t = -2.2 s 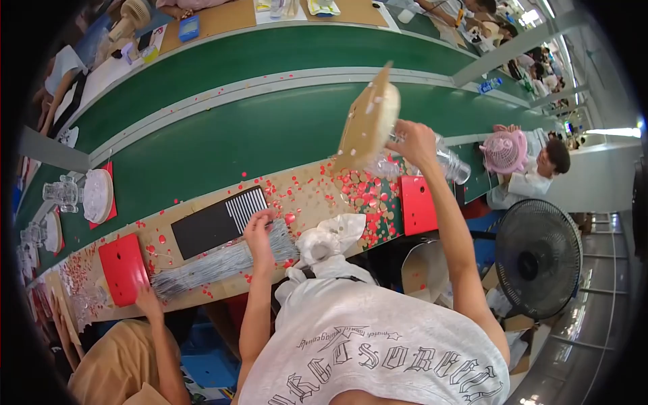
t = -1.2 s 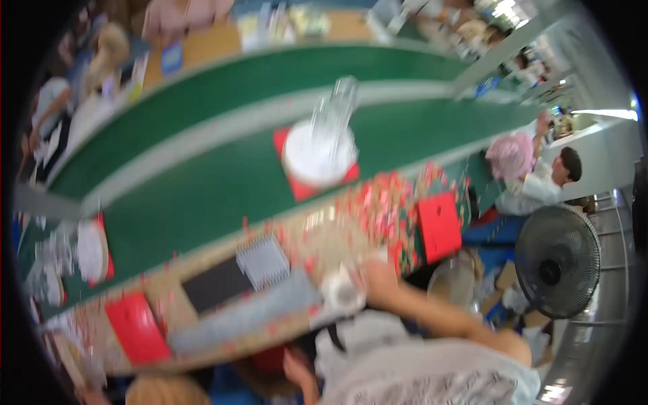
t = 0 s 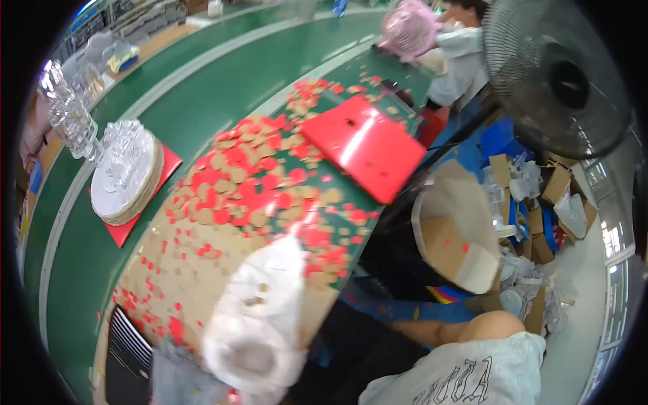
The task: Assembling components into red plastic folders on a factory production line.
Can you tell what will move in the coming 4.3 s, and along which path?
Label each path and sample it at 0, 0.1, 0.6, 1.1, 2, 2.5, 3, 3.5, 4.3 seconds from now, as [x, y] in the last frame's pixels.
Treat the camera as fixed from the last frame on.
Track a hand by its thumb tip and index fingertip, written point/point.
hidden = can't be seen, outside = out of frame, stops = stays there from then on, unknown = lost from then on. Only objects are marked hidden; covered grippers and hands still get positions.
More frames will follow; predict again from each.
left hand: [283, 366]/[288, 361] [266, 369]/[270, 365] [270, 315]/[276, 310] [275, 329]/[276, 320] [251, 335]/[250, 327] [264, 315]/[260, 304] [261, 358]/[261, 355] [264, 387]/[263, 379] outside
right hand: [382, 328]/[383, 323] [380, 338]/[382, 333] [343, 306]/[349, 302] [580, 158]/[567, 129] [327, 266]/[332, 271] [334, 254]/[338, 260] [331, 270]/[325, 271] [340, 252]/[333, 255] [331, 299]/[329, 280]

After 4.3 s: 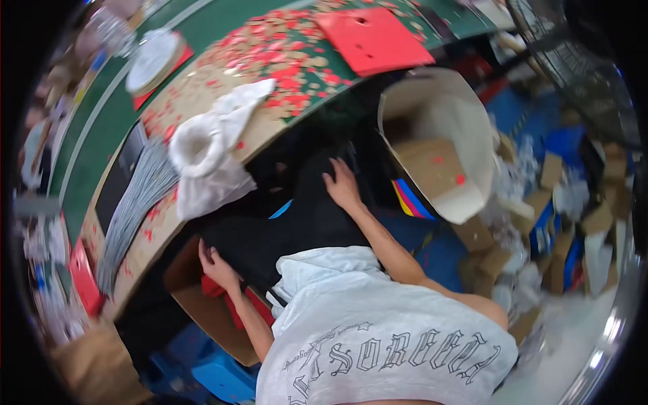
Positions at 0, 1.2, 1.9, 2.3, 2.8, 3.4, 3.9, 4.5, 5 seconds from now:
stack of red sheets: hidden [423, 151] [417, 158] [416, 148] [444, 137] [326, 2] [319, 4] [300, 5] [290, 73]
left hand: [210, 248]/[203, 237] [269, 215]/[276, 205] [258, 224]/[269, 214] [265, 215]/[277, 204] [285, 209]/[298, 194] [290, 126]/[277, 95] [286, 97]/[268, 70] [240, 18]/[235, 6] [276, 44]/[275, 37]
right hand: [324, 175]/[331, 158] [431, 181]/[424, 149] [427, 176]/[408, 147] [416, 155]/[404, 133] [484, 148]/[476, 120] outside [375, 25]/outside [418, 44]/[419, 21] [306, 117]/[311, 118]

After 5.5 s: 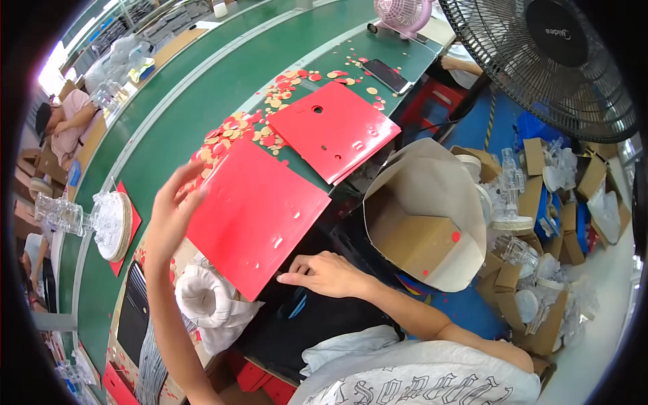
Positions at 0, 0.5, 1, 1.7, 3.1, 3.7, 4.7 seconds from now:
black sticker sheet with white stripes: [134, 312] [134, 312] [134, 312] [136, 314] [267, 382] [290, 357] [276, 332]
small black sticker: hidden hidden hidden hidden hidden [293, 272] [241, 255]
left hand: [205, 189]/[201, 165] [240, 321]/[207, 311] [204, 329]/[185, 323] [136, 318]/[122, 296] [280, 351]/[274, 348] [301, 322]/[255, 291] [280, 294]/[250, 267]
right hand: [283, 280]/[299, 278] [243, 307]/[219, 301] [238, 316]/[218, 303] [267, 333]/[259, 333] [318, 364]/[314, 357] [292, 274]/[289, 268] [235, 213]/[222, 194]

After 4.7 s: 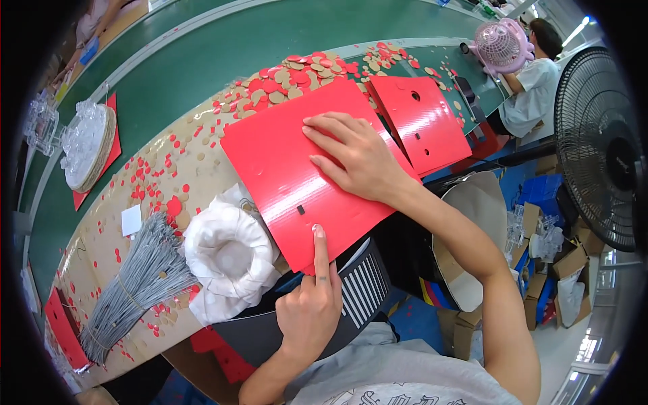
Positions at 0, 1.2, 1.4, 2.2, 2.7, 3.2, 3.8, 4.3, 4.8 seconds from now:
black sticker sheet with white stripes: [309, 312] [321, 326] [341, 321] [333, 329] [304, 333] [302, 335] [322, 338] [315, 330] [309, 330]
red sheet with punched holes: [314, 170] [312, 161] [319, 140] [424, 122] stops
small black sticker: [301, 210] [286, 195] [292, 169] [379, 146] [420, 137] stops
small black sticker: hidden hidden hidden hidden hidden [329, 340] [301, 200] [305, 206] [302, 209]
left hand: [328, 269]/[315, 229] [323, 254]/[303, 219] [331, 273]/[301, 238] [290, 288]/[287, 303] [265, 271]/[267, 292] [268, 274]/[271, 299] [340, 268]/[332, 240] [334, 261]/[321, 223] [336, 265]/[321, 225]
right hand: [316, 159]/[310, 131] [294, 104]/[279, 77] [315, 59]/[303, 31] [402, 90]/[393, 65] [340, 328]/[333, 323] [338, 332]/[340, 327] [300, 193]/[301, 183] [306, 201]/[310, 191] [301, 202]/[304, 193]

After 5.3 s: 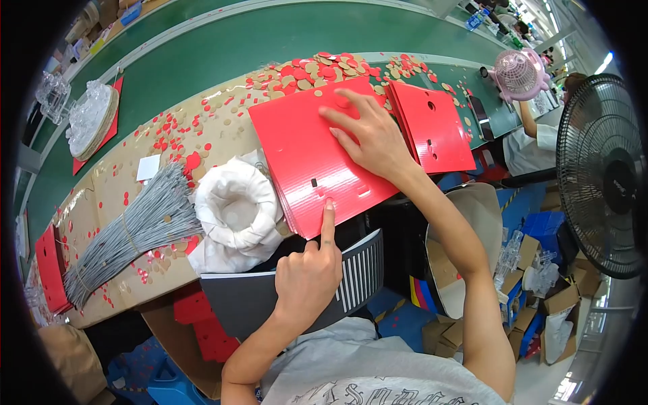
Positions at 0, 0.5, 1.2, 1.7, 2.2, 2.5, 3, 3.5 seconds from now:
black sticker sheet with white stripes: [296, 292] [294, 291] [296, 287] [298, 286] [319, 305] [328, 310] [337, 299] [307, 279]
red sheet with punched holes: [324, 155] [324, 155] [336, 152] [338, 150] [356, 97] [448, 122] [432, 134] [444, 133]
small black sticker: [314, 182] [314, 182] [314, 182] [314, 182] [340, 127] [444, 136] [427, 139] [427, 139]
left hand: [328, 247]/[326, 203] [325, 243]/[327, 201] [326, 242]/[324, 199] [327, 238]/[322, 198] [340, 266]/[351, 227] [348, 266]/[356, 238] [330, 253]/[333, 240] [287, 227]/[282, 211]
right hand: [335, 131]/[326, 109] [323, 114]/[319, 102] [329, 106]/[317, 87] [325, 101]/[312, 80] [378, 32]/outside [448, 90]/[437, 70] [433, 108]/[424, 85] [337, 296]/[325, 288]

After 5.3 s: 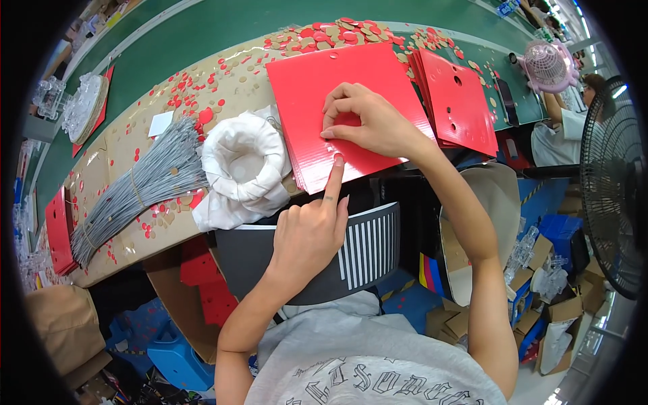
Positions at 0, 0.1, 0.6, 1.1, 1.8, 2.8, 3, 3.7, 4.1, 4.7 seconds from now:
black sticker sheet with white stripes: [309, 255] [308, 256] [307, 248] [307, 247] [319, 260] [336, 268] [334, 268] [306, 224] [304, 239] [319, 249]
red sheet with punched holes: [346, 113] [346, 113] [346, 113] [353, 108] [380, 87] [456, 106] [453, 106] [460, 105] stops
small black sticker: [324, 137] [326, 138] [325, 134] [325, 134] [348, 123] [441, 111] [441, 111] hidden hidden hidden
left hand: [342, 202]/[340, 158] [339, 201]/[339, 159] [334, 198]/[334, 154] [337, 197]/[341, 157] [348, 207]/[348, 163] [342, 221]/[352, 195] [340, 220]/[348, 195] [289, 169]/[286, 138] [309, 170]/[303, 137] [321, 179]/[311, 143]
right hand: [329, 133]/[332, 128] [326, 133]/[329, 123] [346, 80]/[346, 72] [350, 71]/[341, 48] [386, 30]/[381, 9] [460, 76]/[460, 67] [456, 81]/[456, 70] [348, 252]/[340, 240] [353, 255]/[352, 249] [387, 260]/[395, 253]

